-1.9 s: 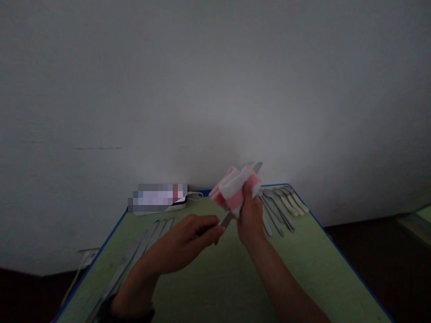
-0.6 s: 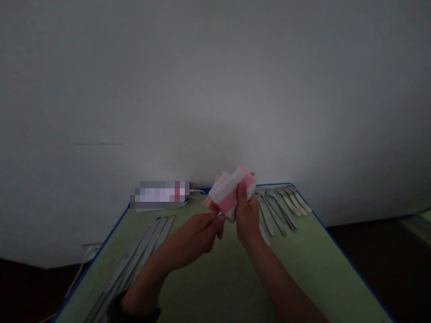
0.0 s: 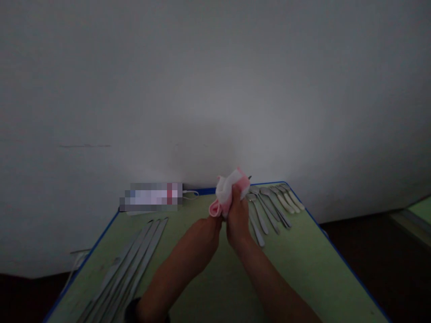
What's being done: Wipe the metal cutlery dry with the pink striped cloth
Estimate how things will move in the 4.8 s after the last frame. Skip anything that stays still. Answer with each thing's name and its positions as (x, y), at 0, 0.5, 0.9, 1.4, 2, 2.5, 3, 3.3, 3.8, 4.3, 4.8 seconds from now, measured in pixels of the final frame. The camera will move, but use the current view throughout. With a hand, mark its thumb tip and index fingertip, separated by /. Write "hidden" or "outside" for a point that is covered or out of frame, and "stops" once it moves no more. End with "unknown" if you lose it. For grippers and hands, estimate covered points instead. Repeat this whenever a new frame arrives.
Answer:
pink and white striped cloth: (229, 191) (256, 189) (229, 193) (247, 186) (250, 180) (213, 225) stops
metal table knife: (224, 215) (227, 219) (221, 219) (223, 220) (220, 219) (205, 223) (231, 228) (239, 225) (244, 213) (243, 215) (247, 217)
left hand: (219, 221)/(223, 228) (219, 228)/(220, 232) (214, 227)/(219, 228) (221, 227)/(215, 249) (220, 225)/(211, 248) (208, 227)/(205, 241) (233, 237)/(232, 244) (243, 225)/(240, 218) (246, 216)/(240, 200) (241, 217)/(242, 211) (247, 232)/(247, 215)
right hand: (236, 188)/(224, 195) (264, 182)/(251, 188) (238, 190)/(226, 204) (265, 178)/(249, 186) (260, 179)/(249, 196) (225, 205)/(226, 202) (234, 227)/(229, 230) (259, 232)/(252, 226) (259, 233)/(251, 223) (260, 235)/(251, 222) (260, 238)/(250, 225)

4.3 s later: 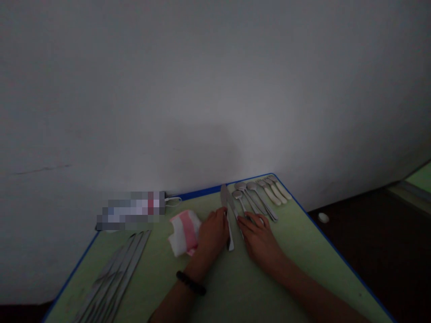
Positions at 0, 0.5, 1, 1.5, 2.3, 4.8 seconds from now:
left hand: (224, 217)/(227, 211) (231, 233)/(231, 215) (233, 233)/(233, 214) (234, 234)/(233, 215) (235, 234)/(233, 214) (129, 240)/(133, 247)
right hand: (245, 234)/(235, 222) (246, 236)/(234, 225) (245, 235)/(235, 223) (244, 236)/(235, 223) (242, 236)/(236, 223) (195, 247)/(202, 253)

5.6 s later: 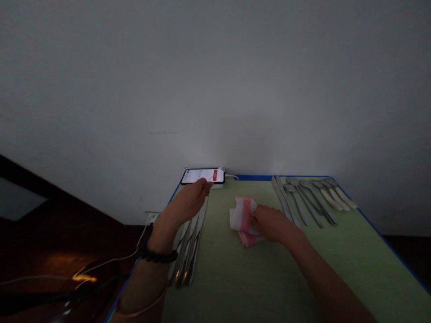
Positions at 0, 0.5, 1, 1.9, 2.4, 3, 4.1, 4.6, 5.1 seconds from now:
pink and white striped cloth: (245, 221) (245, 221) (247, 221) (255, 215) (295, 166) (280, 172) (286, 172) (282, 178) (295, 168)
metal table knife: (189, 215) (215, 193) (221, 192) (246, 180) (264, 172) (258, 179) (255, 180) (249, 174) (255, 179)
left hand: (211, 185)/(210, 193) (221, 172)/(222, 190) (229, 185)/(226, 203) unknown
right hand: (254, 218)/(255, 222) (256, 220)/(259, 223) (255, 221)/(257, 224) (258, 212)/(255, 208) (299, 170)/(285, 170) (294, 166)/(279, 169) (291, 172)/(286, 168) (290, 172)/(288, 168) (325, 160)/(316, 154)

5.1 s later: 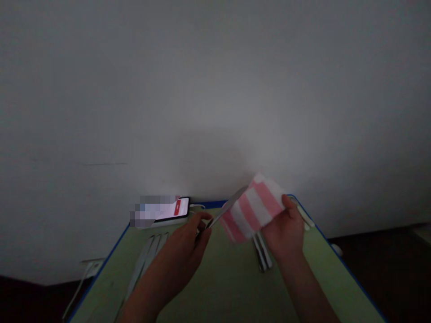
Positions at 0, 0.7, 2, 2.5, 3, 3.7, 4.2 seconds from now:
pink and white striped cloth: (253, 208) (233, 201) (262, 199) (263, 200) (256, 200) (244, 202) (241, 203)
metal table knife: (215, 220) (227, 223) (258, 227) (265, 219) (263, 208) (258, 203) (254, 204)
left hand: (212, 228)/(212, 221) (226, 231)/(225, 232) (235, 269)/(240, 258) (240, 250)/(242, 268) (242, 251)/(239, 266) (241, 245)/(240, 258) (232, 228)/(229, 243)
right hand: (280, 195)/(273, 188) (236, 220)/(231, 207) (268, 195)/(259, 190) (274, 197)/(261, 191) unknown

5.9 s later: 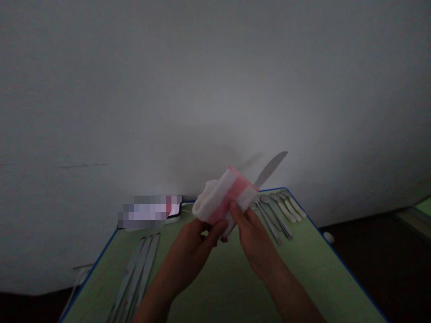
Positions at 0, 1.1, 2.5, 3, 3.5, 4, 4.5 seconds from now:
pink and white striped cloth: (226, 200) (249, 187) (235, 195) (231, 199) (244, 192) (233, 200) hidden
metal table knife: (242, 199) (236, 215) (228, 221) (228, 223) (233, 222) (228, 224) (239, 220)
left hand: (225, 223)/(226, 234) (212, 240)/(205, 258) (208, 250)/(202, 266) (216, 249)/(211, 258) (215, 248)/(210, 259) (214, 250)/(209, 261) (225, 249)/(218, 268)
right hand: (233, 203)/(223, 210) (255, 192)/(242, 191) (246, 194)/(236, 189) (241, 198)/(232, 191) (252, 189)/(247, 180) (245, 194)/(237, 190) unknown

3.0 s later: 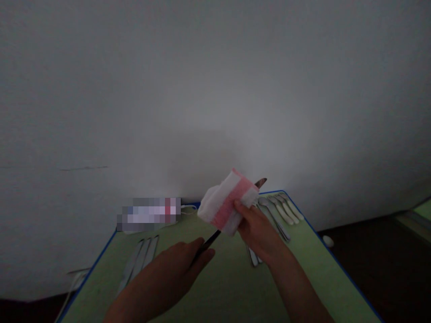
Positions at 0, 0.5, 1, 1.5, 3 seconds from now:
pink and white striped cloth: (228, 202) (241, 194) (230, 203) hidden (250, 194)
metal table knife: (226, 225) (230, 224) (225, 227) (236, 223) (237, 224)
left hand: (213, 252)/(208, 261) (212, 251)/(207, 262) (211, 252)/(206, 264) (221, 251)/(214, 270) (221, 254)/(213, 276)
right hand: (238, 201)/(229, 194) (249, 192)/(244, 183) (242, 196)/(234, 193) unknown

